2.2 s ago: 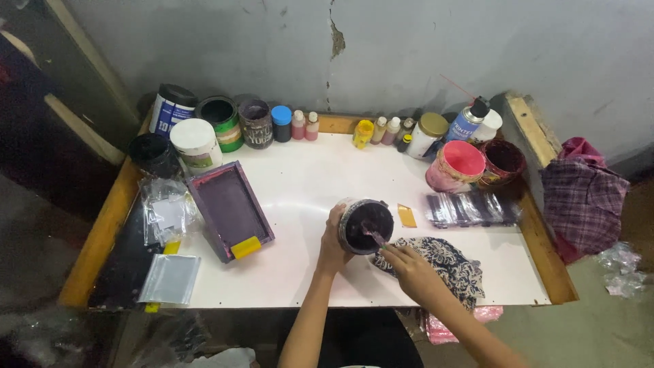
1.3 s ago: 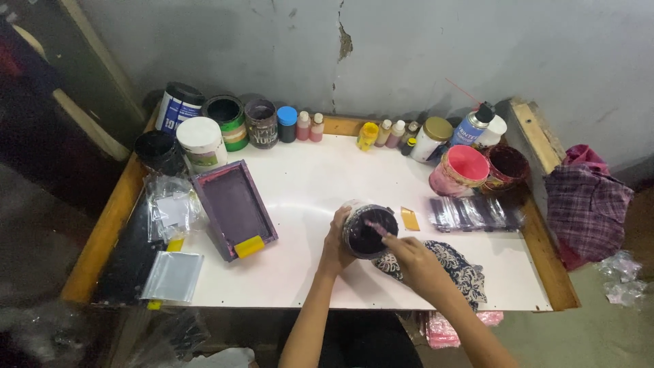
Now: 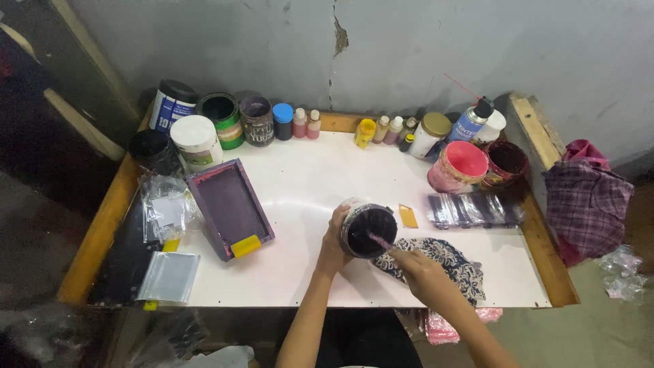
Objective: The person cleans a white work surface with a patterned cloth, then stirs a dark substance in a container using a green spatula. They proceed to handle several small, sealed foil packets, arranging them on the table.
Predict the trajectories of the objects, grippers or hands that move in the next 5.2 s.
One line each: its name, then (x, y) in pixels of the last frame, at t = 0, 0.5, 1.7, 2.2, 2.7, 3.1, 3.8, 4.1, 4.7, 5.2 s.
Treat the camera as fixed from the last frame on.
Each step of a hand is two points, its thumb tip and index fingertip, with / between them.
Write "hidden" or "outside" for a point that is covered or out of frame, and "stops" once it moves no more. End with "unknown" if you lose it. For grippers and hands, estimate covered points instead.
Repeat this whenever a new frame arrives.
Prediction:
tub of dark ink: (368, 229) (369, 230) (358, 219) (345, 177) (343, 135) stops
green spatula: (386, 244) (376, 253) (390, 241) (372, 177) (368, 121) stops
black and white patterned cloth: (439, 268) (439, 268) (439, 268) (439, 268) (437, 260) (427, 260) (406, 266) (407, 269) (410, 270) (454, 261)
left hand: (367, 244)/(346, 210) (369, 241)/(350, 210) (366, 240)/(335, 202) (358, 197)/(319, 175) (341, 185)/(327, 173) (386, 239)/(373, 225) (365, 232)/(369, 239) (366, 234)/(361, 235) (357, 231)/(355, 233) (372, 249)/(369, 249)
right hand: (407, 269)/(389, 252) (399, 271)/(373, 260) (394, 250)/(401, 228) (444, 234)/(413, 228) (401, 247)/(400, 237) (395, 238)/(387, 232) (400, 245)/(371, 241) (398, 249)/(370, 240) (380, 279)/(373, 264) (441, 277)/(429, 258)

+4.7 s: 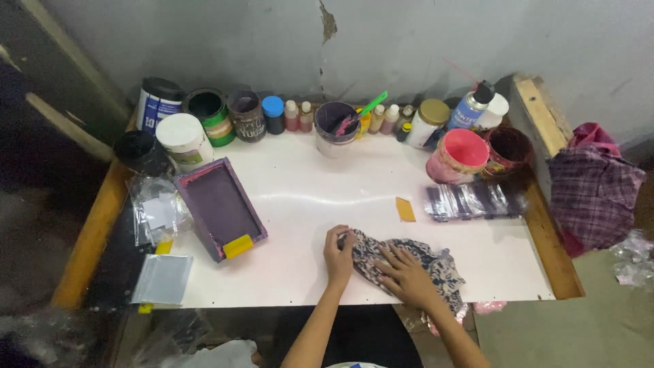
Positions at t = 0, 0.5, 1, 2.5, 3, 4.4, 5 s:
black and white patterned cloth: (407, 268) (453, 256) (461, 256) stops
stack of clear plastic packets: (163, 279) (163, 279) (163, 279) (154, 275) (321, 245) (348, 223) (348, 225)
left hand: (352, 229)/(351, 230) (368, 246)/(365, 246) (202, 280)/(195, 277) (175, 283)/(170, 285) (305, 244)/(307, 242) (342, 224)/(332, 212) (330, 222)/(329, 218)
right hand: (377, 277)/(370, 261) (441, 273)/(429, 253) (351, 259)/(342, 252) (305, 264)/(302, 255) (335, 244)/(330, 237) (358, 226)/(359, 215) (361, 227)/(363, 215)

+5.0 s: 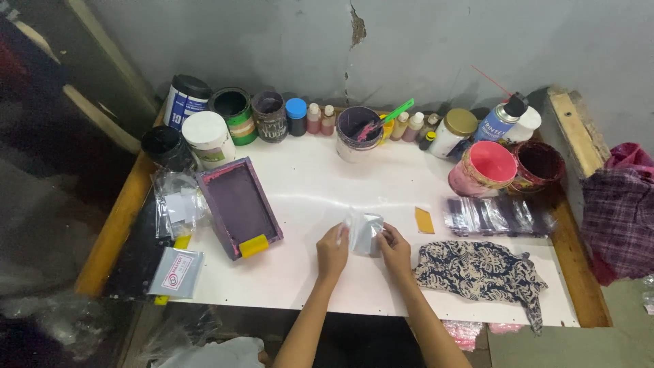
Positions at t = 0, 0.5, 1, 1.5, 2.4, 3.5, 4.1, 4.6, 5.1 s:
stack of clear plastic packets: (365, 233) (357, 225) (367, 243) (371, 254) (379, 230) (357, 229) stops
left hand: (346, 229)/(346, 225) (328, 225)/(325, 221) (328, 226)/(328, 225) (346, 238)/(351, 234) (350, 243)/(346, 228) (321, 225)/(311, 202) (400, 253)/(399, 242) (401, 239)/(399, 239) (387, 234)/(386, 222)
right hand: (377, 236)/(381, 224) (392, 233)/(396, 223) (407, 251)/(414, 241) (349, 239)/(344, 226) (409, 214)/(419, 213) (404, 231)/(411, 231) (418, 233)/(417, 230) (420, 230)/(419, 230) (404, 230)/(405, 231)

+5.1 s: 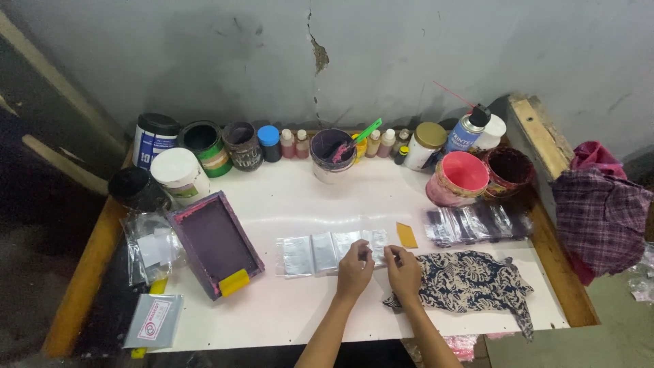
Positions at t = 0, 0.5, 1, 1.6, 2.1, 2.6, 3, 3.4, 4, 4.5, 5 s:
left hand: (368, 255)/(366, 244) (376, 257)/(372, 244) (364, 248)/(361, 246) (358, 250)/(357, 249) (382, 257)/(376, 250) (363, 248)/(363, 246) (364, 249)/(364, 247) (365, 250)/(365, 248) (383, 262)/(379, 254) (380, 260)/(378, 253) (367, 252)/(368, 248)

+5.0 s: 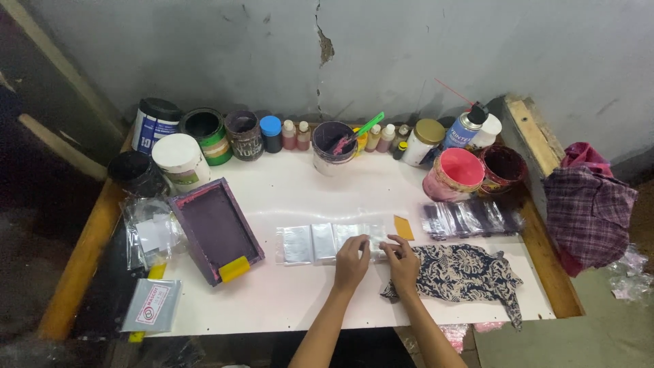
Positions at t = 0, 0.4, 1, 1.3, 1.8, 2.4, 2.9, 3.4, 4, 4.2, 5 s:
left hand: (366, 242)/(367, 238) (352, 236)/(353, 232) (386, 255)/(380, 239) (370, 244)/(373, 235) (364, 240)/(364, 232) (368, 242)/(369, 233) (379, 254)/(379, 241) (368, 245)/(370, 236) (353, 239)/(355, 229) (359, 240)/(362, 231) (386, 263)/(378, 256)
right hand: (382, 244)/(388, 237) (386, 242)/(391, 237) (398, 242)/(388, 233) (400, 241)/(389, 234) (380, 244)/(384, 242) (382, 245)/(386, 234) (382, 244)/(387, 235) (382, 243)/(386, 234) (386, 242)/(388, 237) (384, 240)/(385, 237) (367, 223)/(368, 223)

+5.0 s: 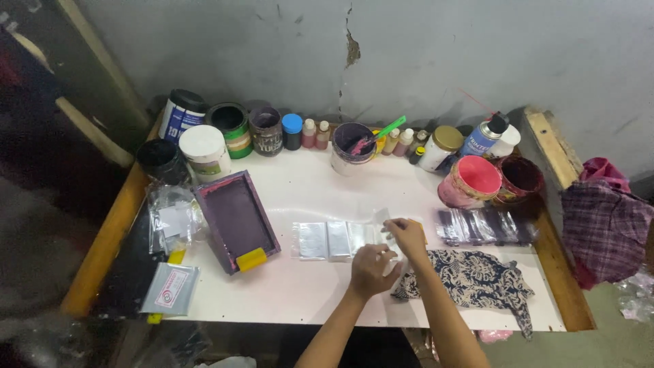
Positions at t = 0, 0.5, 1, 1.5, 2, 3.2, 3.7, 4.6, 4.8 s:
stack of clear plastic packets: (340, 240) (340, 240) (340, 240) (340, 240) (340, 240) (340, 240) (341, 240) (335, 235) (319, 236)
thin bunch of clear plastic packets: (380, 227) (369, 223) (367, 231) (320, 200) (298, 175) (291, 170) stops
left hand: (400, 262)/(392, 255) (339, 231)/(358, 239) (316, 226)/(322, 222) (294, 181)/(281, 184) (280, 170)/(257, 183) (351, 240)/(346, 229) (356, 255)/(348, 242) (355, 260)/(348, 249) (345, 254)/(341, 248)
right hand: (382, 223)/(383, 223) (384, 214)/(382, 214) (413, 221)/(410, 221) (359, 195)/(360, 195) (324, 172)/(327, 174) (387, 224)/(389, 217) (371, 246)/(390, 243) (366, 231)/(366, 230) (342, 233)/(343, 231)

